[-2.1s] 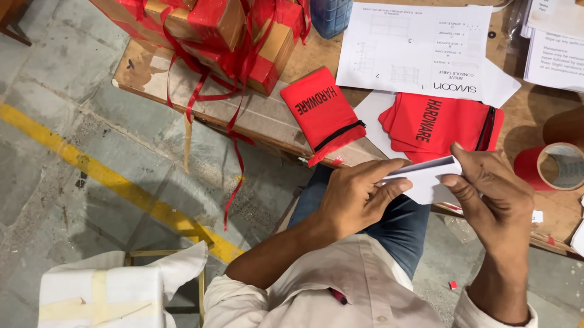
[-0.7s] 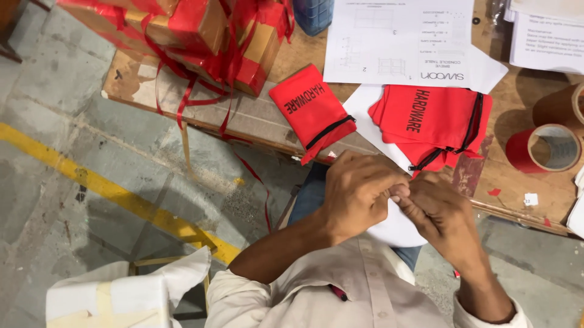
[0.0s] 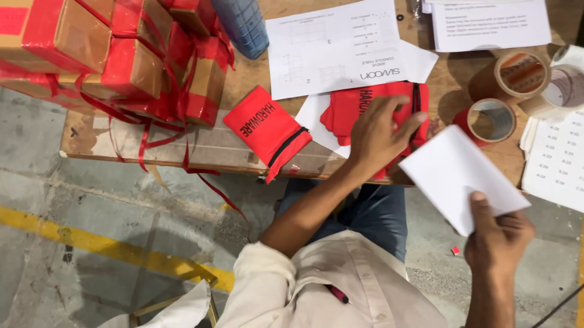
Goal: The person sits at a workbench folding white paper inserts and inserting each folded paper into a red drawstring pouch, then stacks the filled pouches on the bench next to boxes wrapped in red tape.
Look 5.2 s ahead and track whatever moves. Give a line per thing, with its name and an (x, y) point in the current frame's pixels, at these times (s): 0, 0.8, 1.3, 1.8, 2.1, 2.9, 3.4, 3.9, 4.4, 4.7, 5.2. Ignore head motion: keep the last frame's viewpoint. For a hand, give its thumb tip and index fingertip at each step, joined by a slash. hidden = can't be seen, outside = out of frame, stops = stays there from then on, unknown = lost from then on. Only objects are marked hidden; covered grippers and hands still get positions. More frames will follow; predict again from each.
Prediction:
folded white paper insert: (463, 179) (407, 181) (424, 174) (421, 172) (423, 169) (415, 169) (422, 174) (410, 179) (396, 179) (411, 174) (414, 178)
red HARDWARE pouch: (383, 109) (355, 129) (369, 131) (365, 129) (369, 126) (365, 124) (370, 132) (359, 139) (350, 138) (365, 129) (377, 138)
left hand: (421, 118)/(404, 100) (369, 162)/(377, 154) (378, 171)/(392, 152) (373, 171)/(387, 157) (374, 168)/(388, 153) (371, 179)/(380, 161) (388, 173)/(391, 162) (392, 162)/(395, 152) (390, 159)/(397, 146) (387, 165)/(393, 148) (395, 183)/(406, 169)
right hand: (473, 196)/(475, 187) (429, 185)/(431, 188) (443, 178)/(434, 177) (426, 179)/(423, 171) (429, 174)/(427, 169) (408, 181)/(411, 174) (415, 180)/(411, 172) (422, 189)/(412, 188) (405, 189)/(397, 187) (420, 183)/(413, 174) (410, 188)/(403, 178)

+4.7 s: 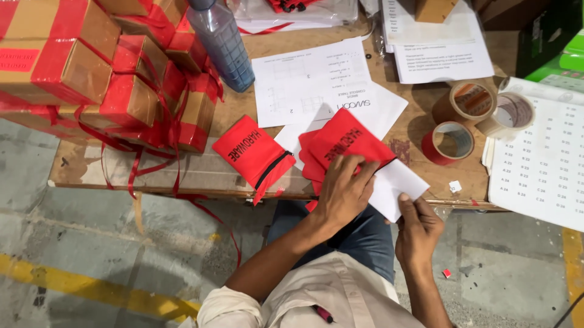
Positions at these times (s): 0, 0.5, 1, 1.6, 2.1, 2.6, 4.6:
red HARDWARE pouch: (351, 146) (362, 154) (361, 154) (356, 161) (350, 157) (348, 159) (333, 147)
left hand: (372, 177)/(376, 161) (380, 194)/(389, 181) (378, 186)/(388, 175) (352, 161)/(360, 149) (343, 168)/(355, 153) (352, 177)/(359, 161) (349, 182)/(343, 173)
right hand: (404, 195)/(397, 188) (395, 200)/(389, 192) (382, 189)/(390, 179) (365, 196)/(362, 182) (363, 206)/(352, 192) (373, 193)/(376, 179) (361, 177)/(357, 168)

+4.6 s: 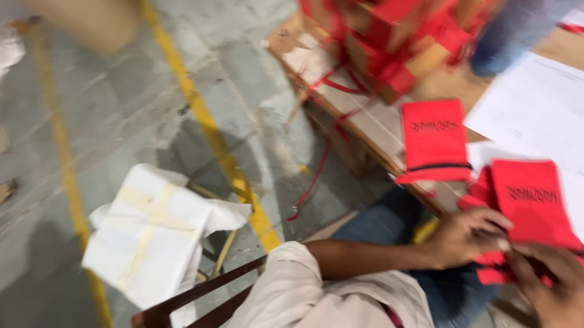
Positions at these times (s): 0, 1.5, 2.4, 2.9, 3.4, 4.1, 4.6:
red HARDWARE pouch: (533, 206) (439, 124) stops
white SWOON instruction sheet: (538, 109) (538, 109) (562, 128) (551, 129) outside (562, 179) (571, 164)
left hand: (503, 245)/(502, 232) (461, 190)/(457, 178) (538, 200)/(545, 171) (533, 197)/(540, 170) outside (545, 188)/(553, 161) (543, 182)/(545, 142)
right hand: (538, 256)/(542, 245) outside outside outside outside outside outside

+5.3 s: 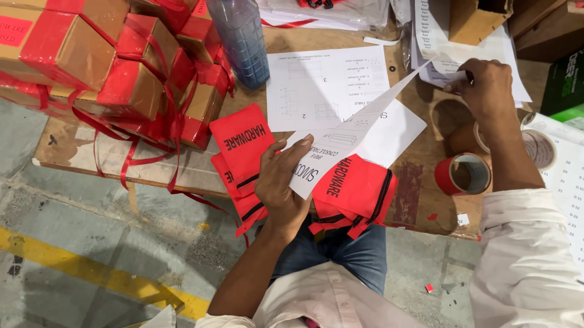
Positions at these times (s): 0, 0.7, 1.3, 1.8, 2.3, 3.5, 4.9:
white SWOON instruction sheet: (347, 132) (348, 137) (344, 130) (380, 170) (382, 164) (448, 146) (387, 73)
white printed maintenance sheet: (465, 73) (473, 38) (413, 167) hidden hidden hidden hidden
left hand: (316, 163)/(306, 141) (318, 159)/(308, 140) (286, 159)/(280, 142) (356, 198)/(382, 190) (371, 234)/(388, 190) (344, 136)/(337, 128) (363, 101)/(370, 83)
right hand: (449, 84)/(461, 73) (522, 28)/(516, 17) (434, 218)/(423, 206) (419, 231)/(421, 228) (427, 207)/(446, 199) (490, 182)/(550, 147) (386, 125)/(394, 95)

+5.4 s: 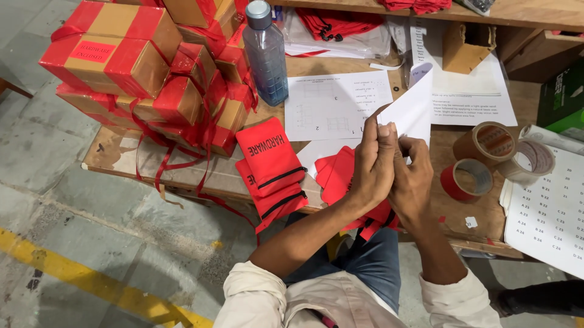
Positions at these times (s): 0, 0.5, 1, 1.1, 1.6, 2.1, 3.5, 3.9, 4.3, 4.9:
white SWOON instruction sheet: (408, 109) (405, 149) (406, 161) (401, 174) (348, 217) (316, 202) (406, 238) (421, 204) (416, 210) (407, 221)
left hand: (387, 128)/(389, 107) (367, 120)/(372, 130) (370, 116)/(374, 100) (400, 119)/(382, 92) (325, 183)/(328, 184) (285, 181)/(281, 182) (344, 213)/(364, 220) (361, 211)/(380, 203) (375, 202)/(377, 199) (390, 210)/(397, 185)
right hand: (384, 156)/(389, 135) (408, 149)/(427, 117) (459, 132)/(456, 142) (439, 142)/(444, 135) (382, 230)/(385, 222) (390, 222)/(392, 214) (447, 214)/(438, 214) (453, 205)/(454, 198) (445, 200)/(467, 184) (398, 197)/(399, 180)

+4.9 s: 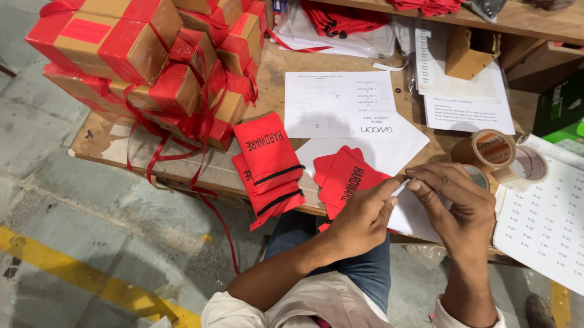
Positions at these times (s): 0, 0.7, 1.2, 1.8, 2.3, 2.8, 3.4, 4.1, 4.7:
white SWOON instruction sheet: (415, 211) (413, 230) (409, 212) (406, 210) (423, 209) (418, 207) (421, 209) (402, 226) (376, 182)
left hand: (397, 201)/(405, 176) (404, 205)/(416, 204) (397, 195)/(399, 186) (402, 197)/(407, 192) (402, 213)/(403, 199) (399, 205)/(388, 195) (406, 211)/(402, 193) (404, 212)/(386, 168) (358, 198)/(355, 201)
right hand: (408, 187)/(409, 170) (420, 187)/(426, 178) (412, 197)/(415, 186) (407, 196)/(412, 175) (437, 186)/(441, 183) (432, 185)/(434, 181) (451, 177)/(450, 180) (425, 221)/(415, 203) (421, 203)/(450, 175)

